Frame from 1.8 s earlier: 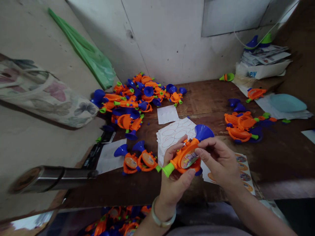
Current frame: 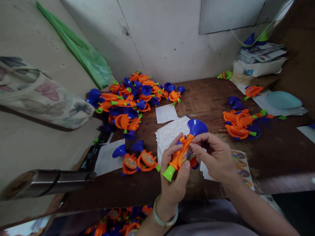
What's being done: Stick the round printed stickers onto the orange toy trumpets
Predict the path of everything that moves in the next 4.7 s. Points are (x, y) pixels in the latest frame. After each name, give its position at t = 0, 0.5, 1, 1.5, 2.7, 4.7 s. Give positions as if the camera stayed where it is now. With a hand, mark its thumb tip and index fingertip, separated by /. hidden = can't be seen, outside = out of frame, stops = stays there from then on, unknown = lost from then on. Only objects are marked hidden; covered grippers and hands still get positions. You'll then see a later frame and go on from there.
orange toy trumpet with blue bell: (182, 151) (183, 152) (182, 153) (146, 151) (131, 159) (131, 159)
sheet of oval printed stickers: (236, 169) (236, 169) (236, 169) (236, 169) (232, 167) (211, 180)
oval cartoon sticker: (188, 154) (187, 156) (186, 154) (151, 150) hidden hidden
left hand: (186, 160)/(180, 147) (186, 162)/(180, 149) (182, 160)/(175, 146) (152, 154)/(142, 145) (188, 162)/(187, 159) (181, 153)/(183, 158)
right hand: (190, 145)/(192, 146) (189, 144)/(194, 144) (199, 136)/(211, 119) (207, 144)/(208, 129) (255, 190)/(238, 188) (200, 228)/(198, 229)

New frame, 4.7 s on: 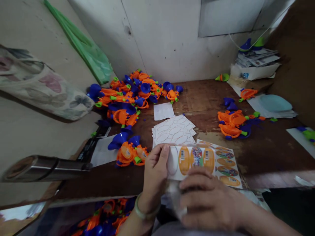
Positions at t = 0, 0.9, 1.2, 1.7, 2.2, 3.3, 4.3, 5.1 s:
orange toy trumpet with blue bell: (121, 116) (121, 116) (121, 116) (123, 113) (197, 153) (182, 144) stops
sheet of oval printed stickers: (190, 161) (190, 131) (173, 130) stops
oval cartoon sticker: (175, 197) (188, 144) (178, 163) (192, 136) (220, 106) (211, 115) (205, 115) (209, 114)
oval orange barcode sticker: (184, 160) (184, 153) (181, 178) (182, 147) (206, 113) (193, 145) (192, 145) (187, 150)
left hand: (171, 145)/(174, 151) (180, 135)/(181, 138) (166, 125)/(164, 122) (148, 119)/(146, 114) (194, 167)/(196, 143) (191, 159)/(179, 140) (185, 152)/(178, 139) (184, 160)/(177, 142)
right hand: (183, 210)/(182, 212) (194, 154)/(183, 157) (188, 170)/(177, 172) (192, 157)/(189, 144) (201, 129)/(224, 111) (189, 148)/(217, 121) (188, 147)/(210, 119) (194, 140)/(215, 118)

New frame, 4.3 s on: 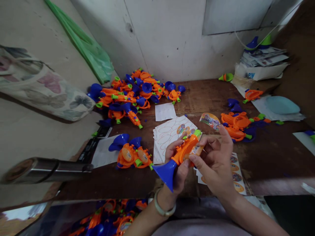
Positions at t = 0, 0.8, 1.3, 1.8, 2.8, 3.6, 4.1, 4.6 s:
orange toy trumpet with blue bell: (185, 151) (186, 156) (185, 156) (194, 142) (177, 148) stops
oval cartoon sticker: (211, 121) (215, 119) (232, 109) (217, 123) (188, 153) (187, 153) (183, 156) (183, 155)
oval orange barcode sticker: (196, 151) (190, 157) (188, 157) hidden hidden hidden hidden hidden
left hand: (188, 159)/(181, 144) (188, 168)/(180, 148) (185, 166)/(175, 145) (193, 164)/(180, 142) (185, 163)/(177, 145) (180, 160)/(176, 145) (181, 164)/(175, 149) (182, 164)/(177, 149)
right hand: (192, 154)/(216, 125) (197, 146)/(221, 124) (199, 141)/(227, 121) unknown

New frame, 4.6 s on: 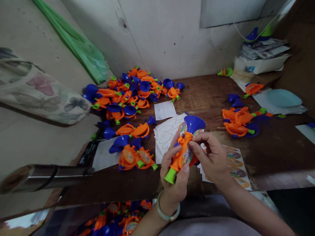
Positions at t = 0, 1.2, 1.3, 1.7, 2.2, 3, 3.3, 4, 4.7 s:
orange toy trumpet with blue bell: (183, 150) (152, 159) (156, 163) stops
sheet of oval printed stickers: (174, 132) (185, 133) (187, 132) (178, 147) (179, 150) (174, 143) (176, 146) (181, 137) (178, 129)
oval cartoon sticker: hidden (188, 139) (188, 142) (185, 154) (187, 161) (194, 131) (198, 131) (194, 155) (208, 137)
oval orange barcode sticker: hidden (195, 144) (195, 148) (192, 160) (197, 165) (191, 153) (193, 154) (198, 163) (198, 160)
left hand: (186, 164)/(180, 148) (177, 172)/(167, 144) (178, 161)/(164, 138) (180, 149)/(175, 140) (177, 152)/(177, 141) (168, 141)/(163, 132) (174, 142)/(165, 131) (179, 133)/(179, 131) (154, 119)/(150, 118)
right hand: (191, 141)/(192, 144) (204, 125)/(206, 117) (206, 126)/(211, 116) (201, 140)/(199, 132) (195, 148)/(191, 147) (199, 148)/(199, 136) (199, 146)/(202, 137) (205, 157)/(199, 167) (204, 152)/(204, 151)

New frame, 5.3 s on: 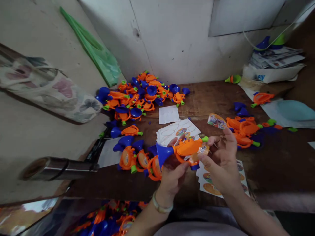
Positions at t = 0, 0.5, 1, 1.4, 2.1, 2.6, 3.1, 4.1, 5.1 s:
orange toy trumpet with blue bell: (188, 148) (193, 153) (195, 153) (194, 153) (195, 154) (194, 154) (194, 152) (189, 153) (190, 151)
oval cartoon sticker: (217, 121) (220, 125) (219, 125) (217, 125) (223, 126) (218, 123) (210, 123) (197, 157) (195, 158)
oval orange barcode sticker: (199, 154) (206, 157) (208, 156) (207, 156) (207, 158) (201, 159) (199, 158) hidden hidden
left hand: (189, 161)/(182, 141) (199, 171)/(190, 155) (200, 168)/(193, 155) (196, 167)/(192, 156) (194, 166)/(191, 162) (192, 165)/(191, 162) (189, 161)/(183, 147) (197, 169)/(184, 146) (190, 164)/(184, 146)
right hand: (197, 154)/(221, 128) (199, 157)/(225, 132) (201, 156)/(225, 132) (200, 157)/(225, 133) (207, 152)/(232, 135) (203, 150)/(227, 132) (205, 145)/(217, 126) (197, 155)/(208, 151) (196, 158)/(208, 157)

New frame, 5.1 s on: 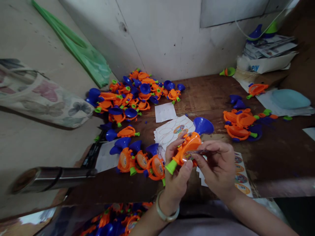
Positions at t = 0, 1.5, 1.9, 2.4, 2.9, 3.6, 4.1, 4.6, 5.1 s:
orange toy trumpet with blue bell: (188, 148) (185, 151) (185, 154) (144, 159) (139, 162) (142, 163) stops
sheet of oval printed stickers: (175, 133) (175, 133) (175, 133) (175, 133) (175, 139) (182, 140) (209, 152) (217, 150) (206, 159)
oval cartoon sticker: hidden hidden hidden hidden hidden hidden hidden (202, 141) (199, 171)
left hand: (189, 161)/(182, 143) (187, 163)/(182, 150) (185, 165)/(179, 150) (151, 160)/(149, 154) (147, 182)/(152, 151) (178, 131)/(177, 119) (193, 134)/(193, 123) (200, 139)/(198, 127) (187, 130)/(183, 121)
right hand: (194, 154)/(206, 152) (194, 146)/(197, 146) (183, 152)/(202, 122) (192, 130)/(195, 116) (191, 135)/(189, 124) (195, 131)/(191, 125) (199, 138)/(194, 136) (206, 145)/(197, 144) (206, 163)/(202, 170)

